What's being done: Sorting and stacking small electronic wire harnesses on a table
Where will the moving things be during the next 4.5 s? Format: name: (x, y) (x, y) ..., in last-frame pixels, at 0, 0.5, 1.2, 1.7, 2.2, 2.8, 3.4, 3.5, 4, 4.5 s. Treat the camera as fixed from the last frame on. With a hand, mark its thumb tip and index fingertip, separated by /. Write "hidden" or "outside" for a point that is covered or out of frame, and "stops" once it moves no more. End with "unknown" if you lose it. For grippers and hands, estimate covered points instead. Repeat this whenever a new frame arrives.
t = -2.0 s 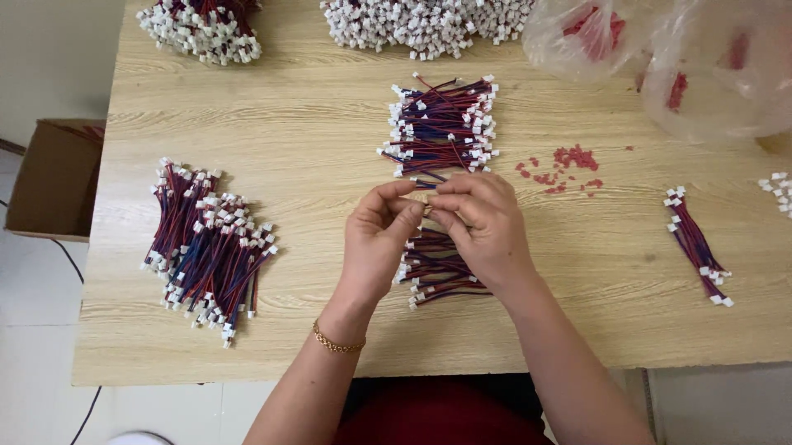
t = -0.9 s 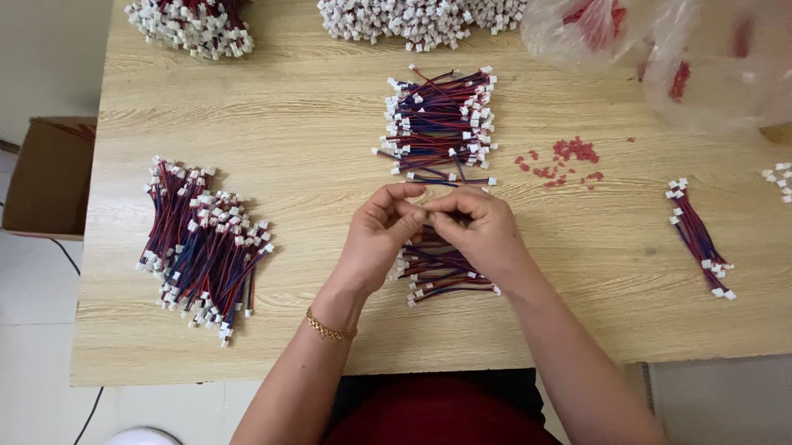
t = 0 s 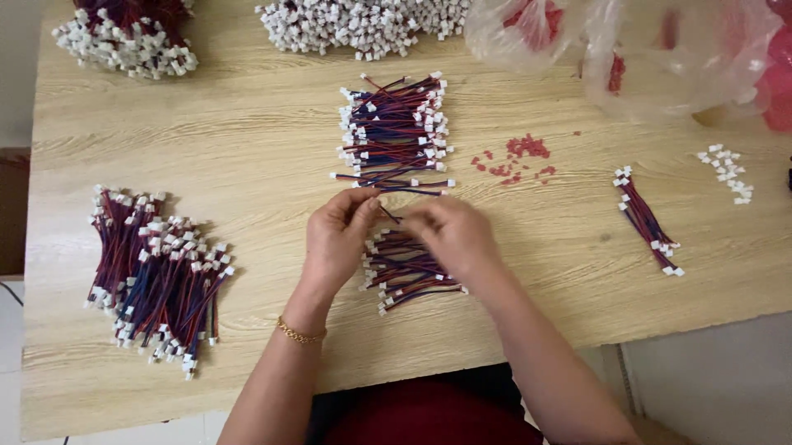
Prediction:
red and blue wire harness: (395, 218) (407, 222) (411, 226) (411, 204) (423, 205) (405, 219) stops
left hand: (374, 204)/(377, 194) (365, 208)/(367, 202) (373, 218)/(375, 212) (366, 208)/(367, 203) (369, 208)/(369, 199) (377, 217)/(373, 201) stops
right hand: (408, 226)/(408, 218) (491, 183)/(482, 176) (475, 201)/(482, 194) (471, 189)/(471, 185) (391, 217)/(386, 211) (386, 223)/(389, 215) (383, 223)/(385, 215) (381, 224)/(381, 216) (383, 227)/(383, 217) (385, 230)/(382, 217)

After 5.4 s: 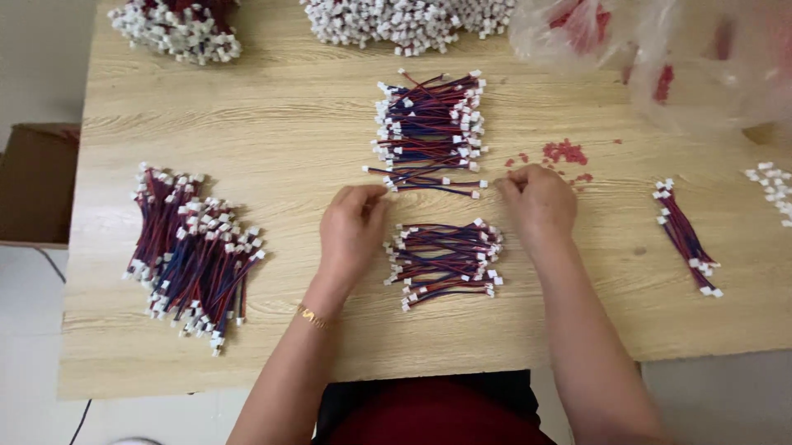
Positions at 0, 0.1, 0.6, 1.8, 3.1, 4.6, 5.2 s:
red and blue wire harness: (406, 172) (406, 172) (410, 172) (435, 176) (471, 298) (446, 261) (444, 278)
left hand: (387, 203)/(383, 192) (393, 196)/(386, 181) (394, 188)/(388, 179) (396, 179)/(399, 167) (453, 287)/(438, 253) (441, 268)/(433, 236) (439, 286)/(438, 257)
right hand: (504, 186)/(513, 184) (506, 183)/(514, 186) (496, 173)/(503, 167) (513, 191)/(513, 171) (478, 318)/(470, 312) (444, 279)/(445, 267) (441, 291)/(439, 280)

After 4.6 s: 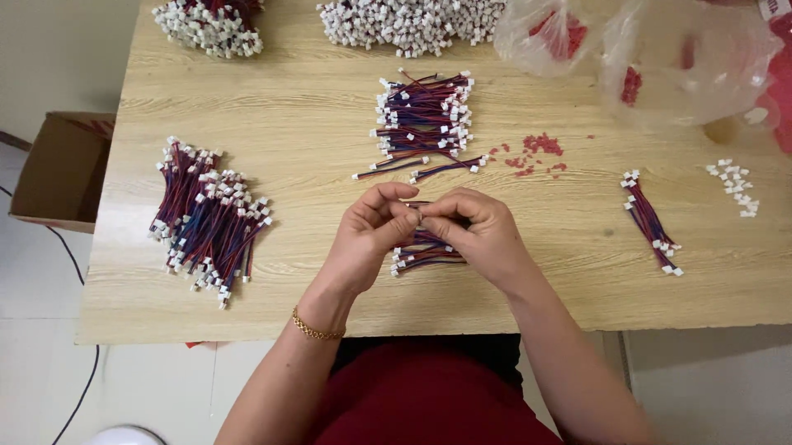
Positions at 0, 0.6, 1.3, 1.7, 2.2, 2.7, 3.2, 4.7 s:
red and blue wire harness: (423, 210) (423, 232) (429, 203) (429, 203) (429, 203) hidden hidden hidden
red and blue wire harness: (390, 168) (390, 168) (392, 168) (389, 172) (390, 180) (421, 199) (412, 192) (411, 208)
left hand: (419, 216)/(413, 191) (418, 237)/(418, 213) (363, 194)/(360, 179) (361, 182)/(358, 176) (360, 192)/(356, 186) (385, 189)/(383, 180) (397, 186)/(396, 170) (403, 210)/(400, 187)
right hand: (420, 223)/(421, 212) (420, 242)/(418, 232) (496, 165)/(502, 159) (505, 161)/(508, 163) (498, 170)/(502, 167) (499, 155)/(507, 150) (420, 189)/(415, 176) (413, 215)/(410, 204)

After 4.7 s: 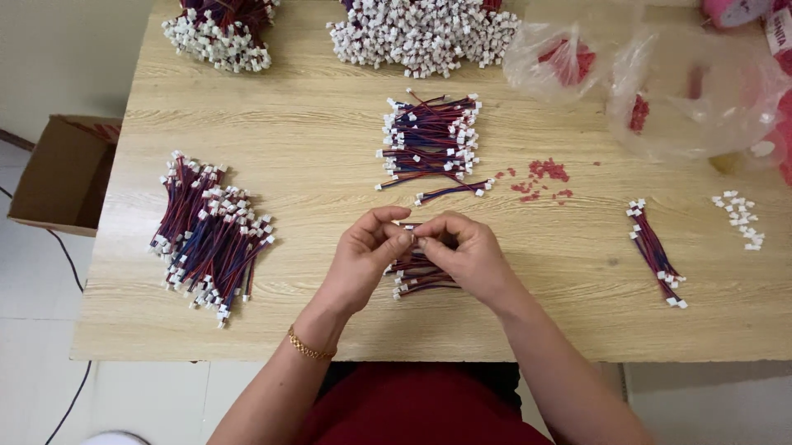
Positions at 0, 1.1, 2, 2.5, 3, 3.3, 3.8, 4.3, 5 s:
red and blue wire harness: (417, 234) (434, 239) hidden hidden hidden hidden hidden hidden hidden
red and blue wire harness: (454, 187) (456, 188) (427, 209) (428, 194) (427, 197) (432, 208) (421, 212) (418, 223) (414, 232)
red and blue wire harness: (453, 189) (453, 191) (424, 214) (423, 210) (422, 209) (429, 211) (420, 212) stops
left hand: (409, 237)/(407, 213) (429, 205)/(424, 192) (396, 202)/(398, 200) (393, 198)/(396, 190) (389, 203)/(393, 193) (396, 211)/(399, 199) (403, 216)/(406, 205) (406, 221)/(400, 202) (410, 230)/(403, 205)
right hand: (419, 243)/(416, 232) (480, 221)/(482, 211) (541, 190)/(536, 182) (510, 190)/(501, 180) (499, 203)/(498, 194) (490, 197)/(496, 196) (440, 217)/(441, 210) (418, 224)/(417, 217) (413, 233)/(415, 225)

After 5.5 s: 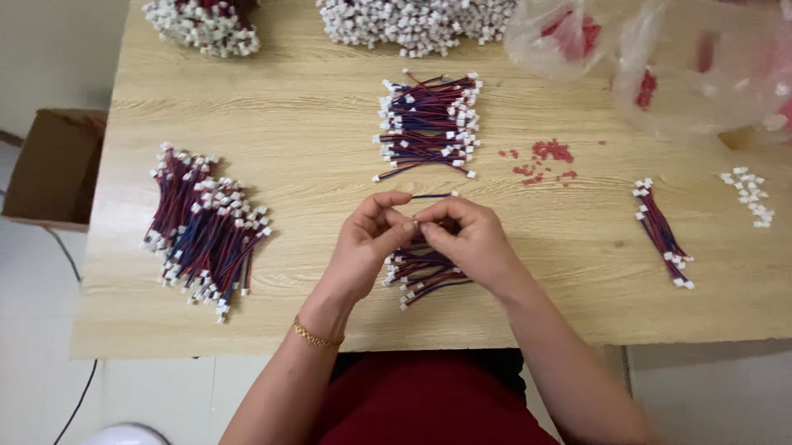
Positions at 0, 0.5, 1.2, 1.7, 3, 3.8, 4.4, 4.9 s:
red and blue wire harness: (418, 225) (442, 215) (427, 208) (427, 208) hidden hidden hidden hidden
red and blue wire harness: (423, 195) (423, 195) (419, 190) (414, 195) (415, 211) (413, 215) (418, 220) (426, 219)
left hand: (414, 227)/(408, 198) (391, 227)/(393, 219) (382, 202)/(382, 196) (401, 198)/(405, 186) (406, 210)/(402, 188) (409, 217)/(406, 191) (385, 199)/(383, 193) (399, 173)/(396, 167)
right hand: (422, 230)/(419, 218) (484, 181)/(483, 169) (502, 152)/(505, 152) (424, 208)/(423, 191) (407, 213)/(408, 202) (415, 218)/(411, 208) (436, 227)/(428, 223) (510, 173)/(512, 162)

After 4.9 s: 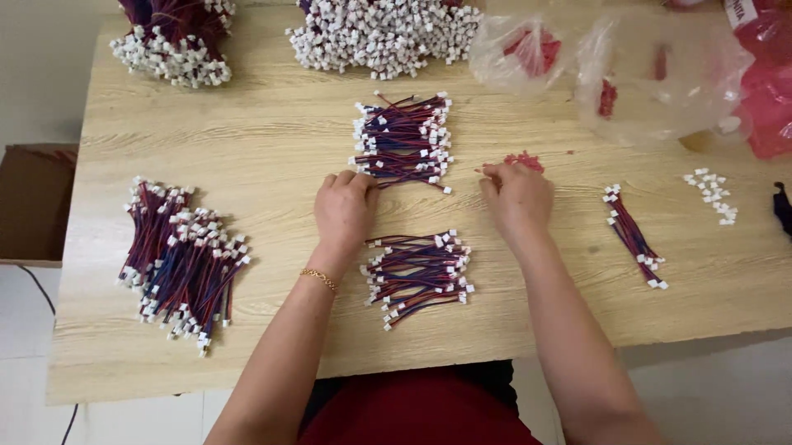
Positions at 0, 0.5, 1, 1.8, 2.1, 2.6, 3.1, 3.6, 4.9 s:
red and blue wire harness: (410, 180) (410, 181) (405, 187) (384, 222) (385, 226) (392, 230) (400, 235) (404, 226) hidden
red and blue wire harness: hidden hidden hidden (381, 186) (381, 186) (381, 186) (381, 186) (386, 184) (384, 219)
left hand: (376, 192)/(373, 186) (374, 189)/(376, 184) (373, 197)/(374, 188) (374, 217)/(370, 204) (375, 220)/(372, 205) (383, 223)/(376, 206) (387, 242)/(385, 234) (359, 205)/(348, 190) (381, 217)/(374, 206)
right hand: (484, 186)/(485, 175) (474, 167)/(480, 170) (415, 207)/(412, 196) (380, 225)/(374, 217) (376, 229)/(379, 221) (394, 233)/(388, 219) (413, 231)/(406, 220) (483, 172)/(487, 166) (386, 225)/(385, 222)

